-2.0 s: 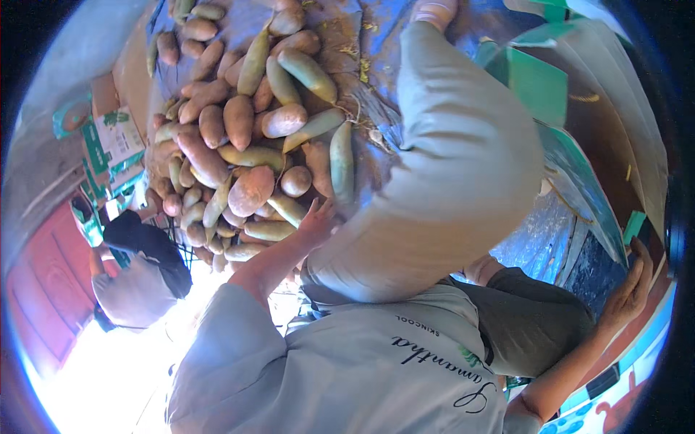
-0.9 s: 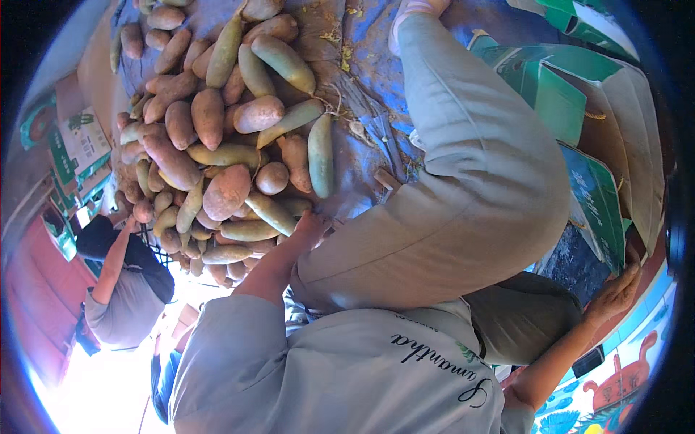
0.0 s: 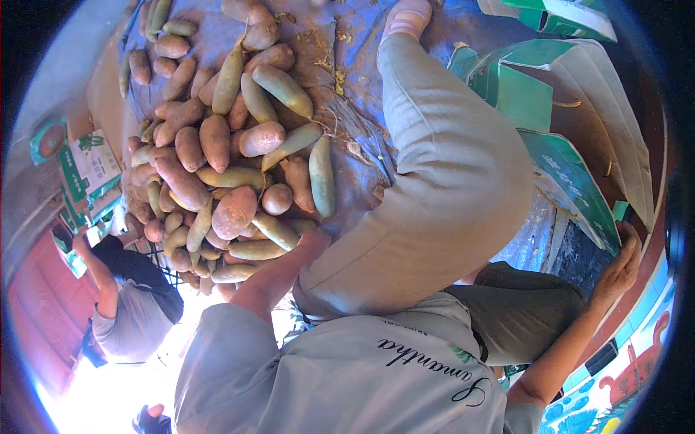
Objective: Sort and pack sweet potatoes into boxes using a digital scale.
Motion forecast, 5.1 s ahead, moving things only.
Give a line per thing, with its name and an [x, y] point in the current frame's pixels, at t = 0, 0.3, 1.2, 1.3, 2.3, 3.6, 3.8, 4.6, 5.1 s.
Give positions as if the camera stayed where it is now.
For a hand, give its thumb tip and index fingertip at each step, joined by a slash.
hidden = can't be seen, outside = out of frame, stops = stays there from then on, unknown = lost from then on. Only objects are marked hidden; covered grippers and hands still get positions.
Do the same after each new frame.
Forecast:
open green and white cardboard box: [570, 136] [563, 133] [591, 170] [590, 168] [589, 171] [579, 163] [570, 139] stops
plump brown sweet potato: hidden hidden [275, 167] [258, 145] [585, 147] hidden hidden hidden hidden
large green radish: [321, 177] [321, 177] [321, 177] [321, 177] [321, 177] [321, 177] [321, 177] [327, 191] [334, 179]
left hand: [325, 247]/[323, 245] [316, 238]/[315, 234] [275, 188]/[249, 173] [253, 173]/[227, 164] [579, 149]/[587, 112] [324, 186]/[327, 175] [314, 198]/[317, 189] [336, 161]/[330, 134] [341, 164]/[323, 146]
right hand: [635, 241]/[627, 224] [628, 235]/[621, 221] [591, 232]/[599, 225] [586, 225]/[594, 221] [587, 205]/[583, 195] [599, 222]/[603, 216] [595, 206]/[599, 198] [603, 214]/[608, 205] [602, 213]/[608, 205]

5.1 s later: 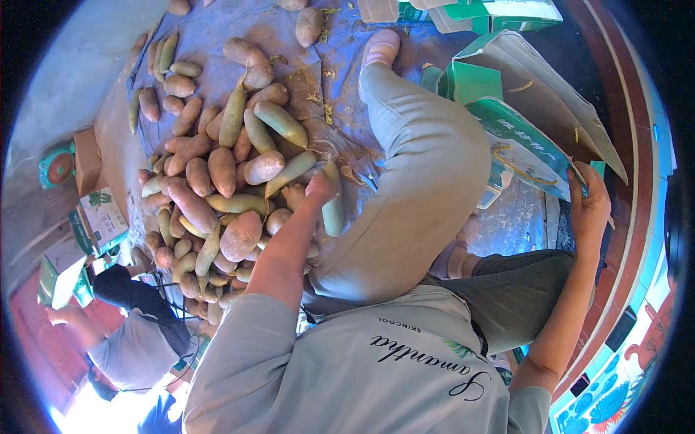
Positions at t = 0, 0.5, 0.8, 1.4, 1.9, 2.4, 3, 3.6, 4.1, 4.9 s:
open green and white cardboard box: [530, 119] [539, 131] [537, 137] [543, 144] [545, 144] [553, 144] [533, 134] stops
large green radish: [332, 200] [294, 134] outside [666, 221] [588, 164] hidden hidden hidden hidden hidden
left hand: [338, 191]/[321, 175] [290, 134]/[261, 113] [285, 3]/outside [598, 165]/[630, 97] [527, 134]/[550, 99] [520, 106]/[528, 93] [394, 53]/[387, 22] [403, 57]/[394, 23] [408, 59]/[401, 27] [409, 60]/[400, 29]
right hand: [576, 175]/[579, 165] [568, 182]/[568, 175] [550, 173]/[551, 172] [544, 163]/[544, 160] [538, 165]/[538, 162] [538, 160]/[537, 156] [537, 159]/[536, 154] [537, 160]/[537, 153] [538, 162]/[537, 156] [538, 159]/[539, 158]

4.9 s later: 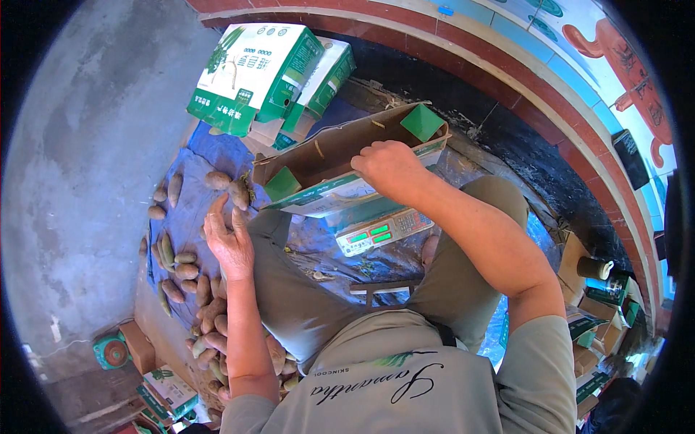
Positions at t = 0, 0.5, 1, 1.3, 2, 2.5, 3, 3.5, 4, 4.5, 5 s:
open green and white cardboard box: [350, 163] [350, 161] [351, 162] [353, 165] [352, 160] [365, 138] [369, 112] [328, 146] [347, 169] stops
small folding stool: [384, 293] [384, 293] [384, 293] [384, 293] [384, 293] [384, 293] [384, 293] [384, 293] [381, 292] [376, 291] [392, 308]
left hand: [238, 209]/[227, 198] [239, 207]/[228, 197] [228, 209]/[220, 197] [207, 243]/[207, 235] [340, 337]/[337, 327] [351, 371]/[353, 365] [346, 366]/[348, 357] [351, 361]/[354, 354] [333, 357]/[334, 345] [165, 237]/[166, 217] [195, 157]/[206, 147]
right hand: [368, 172]/[370, 170] [367, 170]/[369, 169] [372, 171]/[368, 168] [376, 170]/[376, 170] [392, 158]/[384, 153] [414, 139]/[407, 130] [434, 125]/[428, 115] [385, 158]/[369, 139] [399, 304]/[405, 299] [374, 315]/[376, 308] [372, 334]/[384, 331]

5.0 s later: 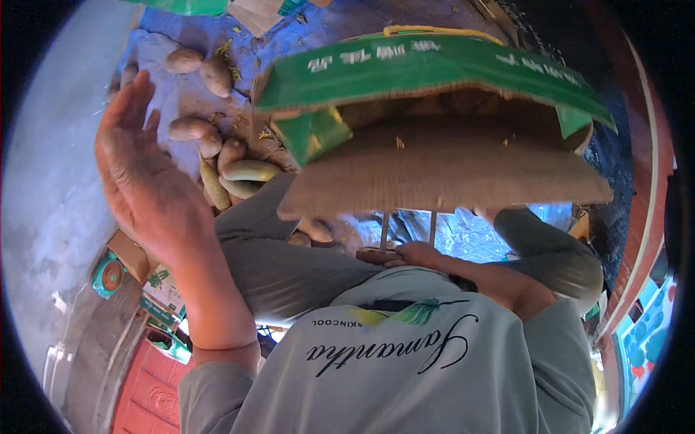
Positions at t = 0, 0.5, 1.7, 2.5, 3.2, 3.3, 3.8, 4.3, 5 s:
open green and white cardboard box: [434, 119] [434, 119] [434, 119] [434, 119] [450, 95] [438, 89] [445, 92] [441, 90] [453, 92]
small folding stool: [408, 226] [395, 221] hidden [396, 236] stops
left hand: [105, 140]/[129, 87] [131, 23]/outside [285, 247]/[261, 207] [258, 156]/[256, 127] [263, 140]/[269, 83] [233, 107]/[280, 72] [236, 110]/[273, 63] [224, 100]/[263, 54] [204, 129]/[233, 82]
right hand: [390, 267]/[400, 259] [372, 255]/[382, 253] [444, 228]/[447, 216] [463, 219]/[469, 218] [607, 107]/[601, 94] [591, 106]/[581, 87] [587, 134]/[554, 123] [592, 146]/[553, 125] [612, 161]/[590, 130]

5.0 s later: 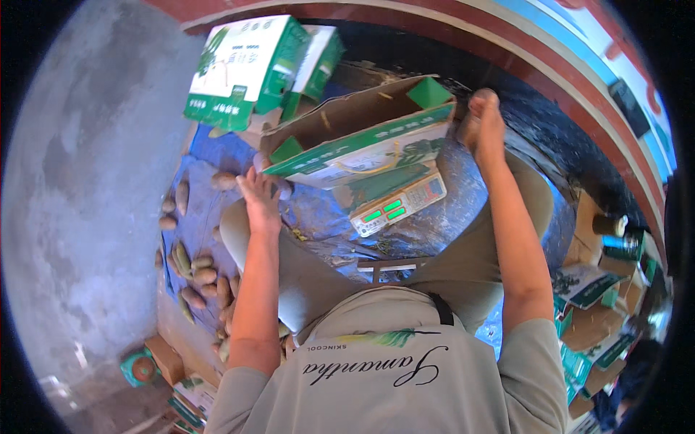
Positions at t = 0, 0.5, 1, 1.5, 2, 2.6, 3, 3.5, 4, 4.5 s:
pale pinkish sweet potato: hidden hidden hidden [286, 294] [289, 292] [292, 295] [276, 284] [253, 267] [228, 184] [331, 137]
left hand: [237, 179]/[254, 169] [254, 172]/[267, 161] [208, 213]/[211, 185] [276, 300]/[273, 300] [303, 305]/[289, 298] [305, 292]/[304, 282] [297, 300]/[293, 288] [243, 278]/[236, 277] [202, 212]/[187, 198] [321, 139]/[304, 123]
right hand: [493, 97]/[475, 101] [487, 90]/[472, 94] [497, 88]/[477, 90] [502, 84]/[483, 87] [521, 61]/[506, 63] [515, 92]/[508, 97] [489, 86]/[486, 89] [422, 138]/[420, 123] [425, 154]/[422, 151] [420, 160]/[417, 156]

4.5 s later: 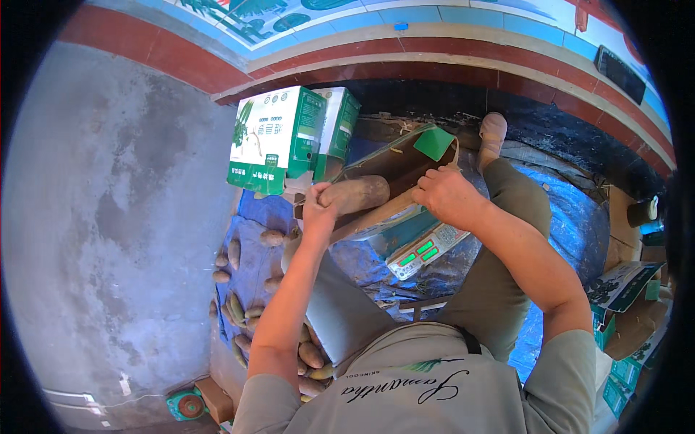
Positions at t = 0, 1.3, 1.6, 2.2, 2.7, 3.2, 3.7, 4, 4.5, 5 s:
pale pinkish sweet potato: [354, 195] [402, 181] stops
slender green radish: [336, 337] [336, 337] [336, 337] [336, 337] [336, 337] [348, 331] [354, 328] [363, 327] [321, 313] [263, 289]
left hand: [346, 198]/[330, 185] [338, 234]/[339, 227] [342, 233]/[341, 228] [287, 262]/[280, 256] [348, 325]/[342, 323] [368, 352]/[357, 345] [370, 345]/[355, 340] [376, 345]/[367, 343] [369, 324]/[369, 334] [267, 306]/[270, 305]
right hand: [433, 203]/[429, 200] [432, 174]/[423, 170] [431, 170]/[421, 166] [425, 165]/[422, 149] [452, 126]/[451, 117] [465, 116]/[463, 110] [468, 116]/[469, 111] [465, 119]/[466, 114] [456, 130]/[455, 128] [447, 165]/[446, 161]

